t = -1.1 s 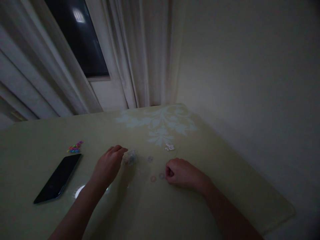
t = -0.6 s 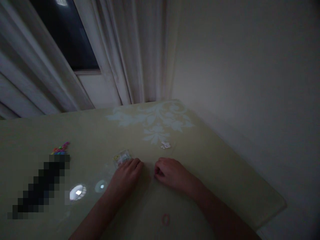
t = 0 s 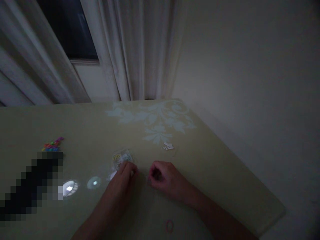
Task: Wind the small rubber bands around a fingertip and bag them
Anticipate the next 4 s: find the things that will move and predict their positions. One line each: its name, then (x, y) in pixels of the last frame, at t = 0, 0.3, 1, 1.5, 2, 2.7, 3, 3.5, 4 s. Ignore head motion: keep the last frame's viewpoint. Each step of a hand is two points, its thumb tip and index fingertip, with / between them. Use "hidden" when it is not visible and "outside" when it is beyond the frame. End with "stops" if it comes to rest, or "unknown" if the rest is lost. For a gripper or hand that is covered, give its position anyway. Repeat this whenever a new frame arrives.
pink rubber band: (170, 226) (170, 226) (170, 226) (170, 226) (170, 227) hidden hidden hidden (150, 169)
pale purple rubber band: (139, 166) (137, 168) (142, 172) (145, 172) (139, 168) (138, 169) (140, 169) (139, 171) (142, 169)
pale blue-grey rubber band: (149, 179) (148, 176) (146, 174) (147, 172) hidden hidden hidden hidden hidden
left hand: (135, 173)/(137, 177) (137, 166)/(137, 171) (144, 173)/(144, 177) (148, 174)/(148, 177) (143, 170)/(140, 172) (141, 171)/(139, 172) (144, 171)/(142, 173) (143, 173)/(143, 173) (144, 166)/(142, 169)
right hand: (151, 180)/(150, 178) (148, 177)/(149, 175) (147, 175)/(148, 172) (149, 173)/(148, 170) (164, 215)/(166, 207) (170, 226)/(171, 226) (156, 187)/(154, 185) (151, 180)/(152, 177) (148, 170)/(148, 168)

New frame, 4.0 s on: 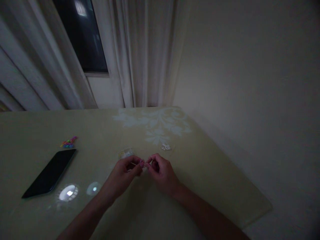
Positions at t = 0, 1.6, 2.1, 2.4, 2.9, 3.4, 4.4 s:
black smartphone: (52, 173) (58, 164) (67, 164) (74, 163) (85, 163) (104, 164) (100, 166)
left hand: (144, 160)/(142, 164) (74, 161)/(55, 167) unknown
right hand: (147, 165)/(148, 164) (141, 154)/(142, 157) (153, 163)/(154, 167) (152, 166)/(153, 169) (152, 165)/(153, 168) (143, 169)/(141, 161) (105, 171)/(111, 159)

